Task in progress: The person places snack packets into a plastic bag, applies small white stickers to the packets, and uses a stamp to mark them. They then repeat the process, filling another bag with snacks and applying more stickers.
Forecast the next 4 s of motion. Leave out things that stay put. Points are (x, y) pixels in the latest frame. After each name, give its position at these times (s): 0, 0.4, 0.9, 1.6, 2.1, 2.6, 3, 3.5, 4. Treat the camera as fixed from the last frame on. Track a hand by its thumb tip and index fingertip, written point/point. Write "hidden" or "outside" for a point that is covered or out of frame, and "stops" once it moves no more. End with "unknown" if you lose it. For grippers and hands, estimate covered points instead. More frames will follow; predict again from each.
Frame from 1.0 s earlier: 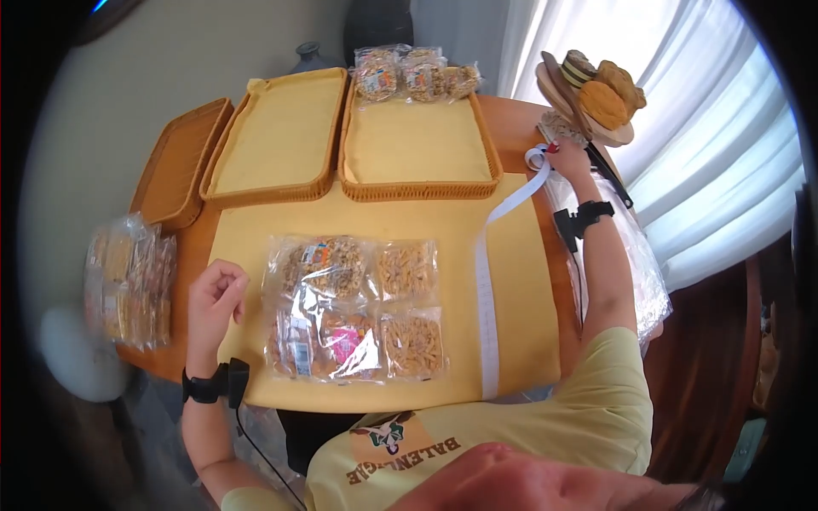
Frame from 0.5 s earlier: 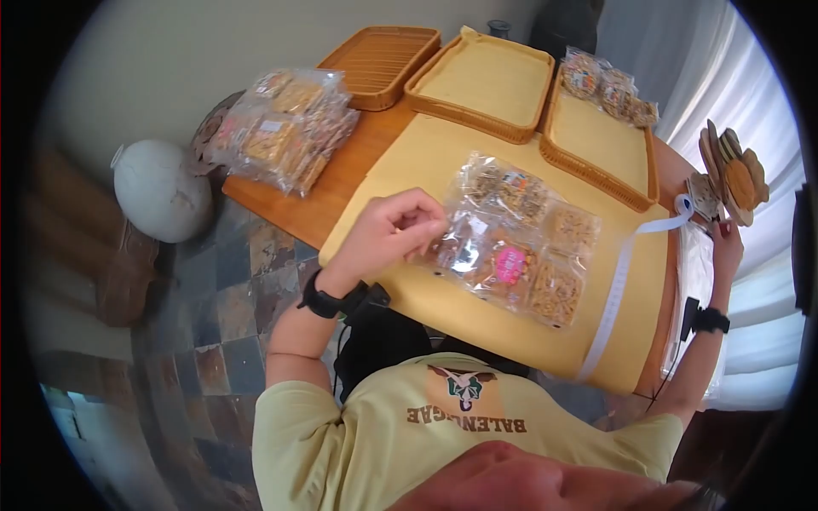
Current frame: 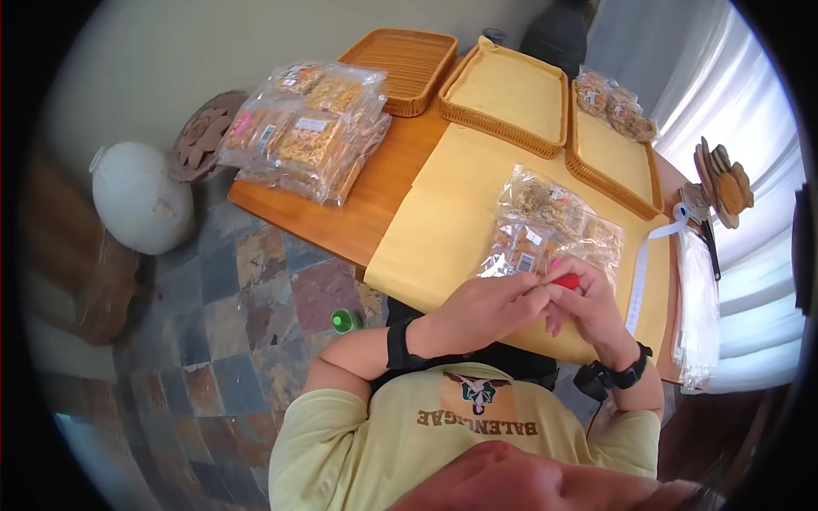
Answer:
red and grey stamp: (564, 282) (567, 271) (555, 222) (530, 230) (526, 235) (571, 217) (554, 245) (537, 272) (547, 307)
small grey stamp cap: hidden (494, 267) (467, 272) (468, 275) (467, 275) (464, 273) (466, 266) (501, 277) (528, 311)
left hand: (531, 318)/(548, 294) (496, 274)/(496, 262) (480, 277)/(472, 267) (479, 277)/(473, 269) (478, 278)/(471, 270) (476, 275)/(467, 268) (473, 273)/(470, 257) (504, 288)/(496, 261) (526, 320)/(526, 302)
right hand: (547, 291)/(547, 283) (553, 271)/(560, 264) (541, 220)/(545, 221) (528, 235)/(535, 231) (520, 240)/(534, 235) (566, 211)/(568, 211) (562, 237)/(547, 242) (539, 271)/(524, 267) (549, 311)/(544, 306)

